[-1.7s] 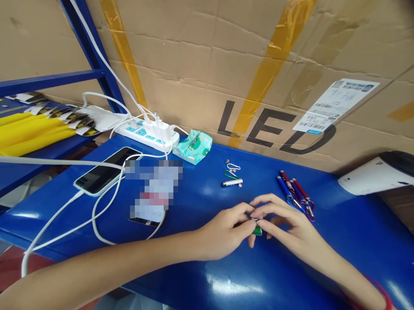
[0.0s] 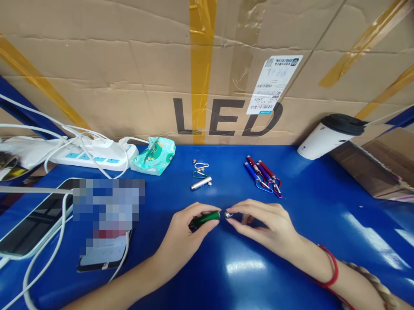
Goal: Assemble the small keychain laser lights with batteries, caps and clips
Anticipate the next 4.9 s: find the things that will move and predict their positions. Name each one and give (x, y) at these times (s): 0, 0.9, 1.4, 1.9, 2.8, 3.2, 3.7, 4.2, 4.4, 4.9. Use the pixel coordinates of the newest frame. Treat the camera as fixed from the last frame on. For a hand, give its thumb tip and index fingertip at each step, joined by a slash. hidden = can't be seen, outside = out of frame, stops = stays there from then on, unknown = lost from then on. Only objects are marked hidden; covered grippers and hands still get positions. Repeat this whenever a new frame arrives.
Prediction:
green laser light body: (205, 220) (220, 236) (221, 240) (221, 238) (215, 234) (214, 236) (216, 237) (219, 235) (219, 236) (208, 224)
silver end cap: (228, 214) (233, 235) (232, 238) (232, 237) (229, 234) (228, 234) (229, 233) (227, 229) (226, 227) (223, 223)
left hand: (217, 219)/(222, 214) (226, 239)/(238, 233) (222, 243)/(235, 236) (218, 235)/(234, 235) (219, 231)/(232, 238) (223, 233)/(236, 235) (225, 235)/(235, 228) (221, 238)/(236, 229) (221, 238)/(236, 230) (216, 224)/(225, 221)
right hand: (233, 221)/(228, 214) (228, 237)/(232, 238) (231, 236)/(231, 248) (225, 240)/(232, 244) (240, 230)/(234, 234) (234, 231)/(231, 235) (224, 237)/(228, 237) (225, 241)/(231, 240) (225, 238)/(231, 239) (222, 229)/(224, 230)

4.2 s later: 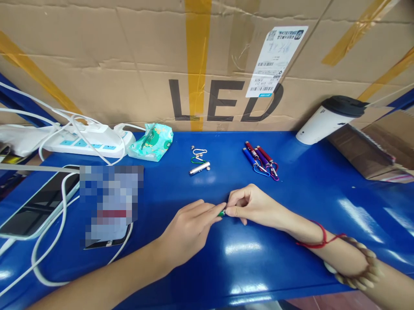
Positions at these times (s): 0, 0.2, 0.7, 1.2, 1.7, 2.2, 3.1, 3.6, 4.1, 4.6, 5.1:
green laser light body: (217, 214) (217, 215) (207, 204) (206, 206) (210, 213) (214, 217) (208, 204) (209, 204) (211, 206) stops
left hand: (219, 216)/(233, 207) (219, 216)/(233, 208) (214, 204)/(223, 202) (216, 205)/(223, 206) (222, 215)/(218, 218) (217, 215)/(218, 224) (215, 204)/(222, 202) (214, 205)/(222, 203) (215, 206)/(223, 205) stops
right hand: (223, 218)/(229, 218) (223, 216)/(228, 218) (220, 208)/(222, 210) (230, 204)/(223, 203) (229, 212)/(227, 213) (222, 214)/(226, 217) (227, 206)/(225, 197) (237, 202)/(224, 205) (233, 203)/(225, 203) stops

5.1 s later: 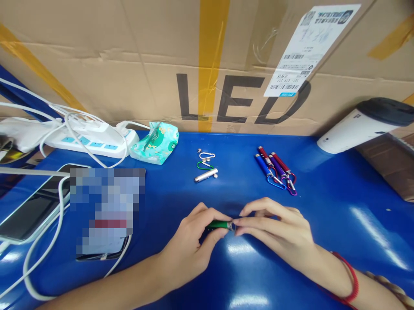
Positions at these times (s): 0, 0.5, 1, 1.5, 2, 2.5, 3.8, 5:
green laser light body: (217, 225) (219, 228) (220, 234) (219, 230) (220, 231) (221, 227) (223, 243) (223, 236)
silver end cap: (233, 226) (234, 228) (234, 237) (233, 231) (233, 232) (234, 228) (237, 245) hidden
left hand: (223, 226)/(233, 226) (223, 228)/(229, 233) (225, 235)/(227, 243) (224, 232)/(231, 234) (222, 230)/(232, 234) (225, 230)/(234, 228) (229, 244)/(227, 252) (226, 236)/(231, 248)
right hand: (245, 226)/(236, 225) (243, 227)/(236, 230) (231, 234)/(235, 238) (228, 231)/(234, 233) (228, 233)/(236, 235) (231, 230)/(237, 233) (237, 245)/(238, 259) (229, 237)/(236, 258)

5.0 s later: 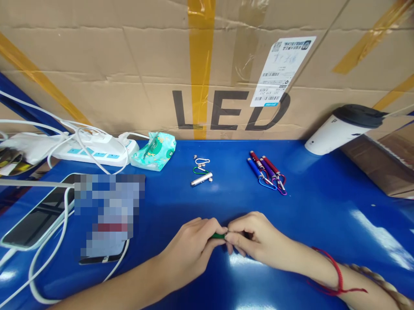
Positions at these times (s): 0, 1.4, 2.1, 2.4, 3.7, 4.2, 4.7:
green laser light body: (217, 235) (214, 234) (213, 236) (208, 233) (214, 228) (220, 232) (217, 228)
silver end cap: hidden (225, 236) (225, 238) (221, 230) (225, 229) stops
left hand: (220, 235)/(225, 246) (222, 239)/(232, 243) (223, 237)/(226, 242) (221, 233)/(221, 236) (220, 230)/(227, 236) (218, 230)/(240, 215) (218, 228)/(233, 224)
right hand: (223, 235)/(231, 256) (221, 241)/(228, 252) (224, 244)/(231, 252) (232, 243)/(236, 232) (229, 231)/(227, 227) (228, 226)/(228, 230) (225, 227)/(226, 229)

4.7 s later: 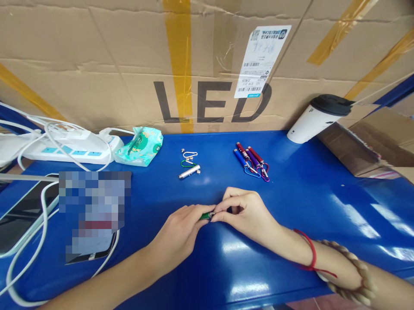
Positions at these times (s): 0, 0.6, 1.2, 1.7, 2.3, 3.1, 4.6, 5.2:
green laser light body: (203, 216) (199, 214) (202, 218) (204, 225) (205, 229) (199, 212) (185, 213) (191, 212)
silver end cap: (213, 214) (212, 212) (214, 216) (216, 223) (214, 227) (212, 206) (197, 187) (197, 187)
left hand: (204, 216)/(218, 211) (203, 216)/(212, 215) (204, 218)/(213, 221) (205, 224)/(209, 230) (201, 224)/(209, 234) (203, 212)/(208, 210) (190, 214)/(193, 218) (192, 224)/(194, 224)
right hand: (211, 215)/(212, 217) (219, 214)/(212, 212) (218, 217)/(214, 216) (209, 223)/(215, 224) (207, 229)/(214, 228) (207, 217)/(212, 219) (209, 199)/(199, 195) (180, 160)/(178, 155)

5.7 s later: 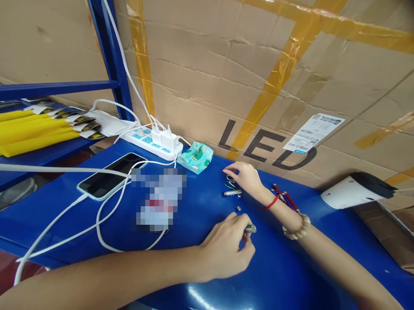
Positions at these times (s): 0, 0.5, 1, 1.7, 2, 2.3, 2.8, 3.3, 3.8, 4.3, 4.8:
green laser light body: (248, 229) (246, 234) (254, 240) (253, 236) (252, 233) (250, 232) (249, 231) (250, 233) (253, 242) (251, 240) (259, 234)
silver end cap: hidden (244, 208) (269, 233) (269, 234) (265, 232) (267, 233) (266, 232) (264, 234) (266, 243) (266, 240) (271, 234)
left hand: (245, 239)/(251, 238) (248, 240)/(249, 242) (255, 242)/(255, 248) (257, 236)/(260, 243) (255, 235)/(261, 239) (254, 236)/(262, 235) (253, 233)/(259, 233) (254, 234)/(259, 236) (254, 245)/(258, 250) (253, 241)/(254, 247) (262, 237)/(265, 235)
right hand: (225, 170)/(225, 172) (250, 204)/(247, 210) (269, 229)/(266, 233) (268, 235)/(268, 237) (265, 233)/(261, 232) (267, 234)/(263, 229) (266, 234)/(264, 232) (265, 233)/(263, 234) (265, 240)/(266, 245) (266, 241)/(263, 244) (269, 237)/(269, 238)

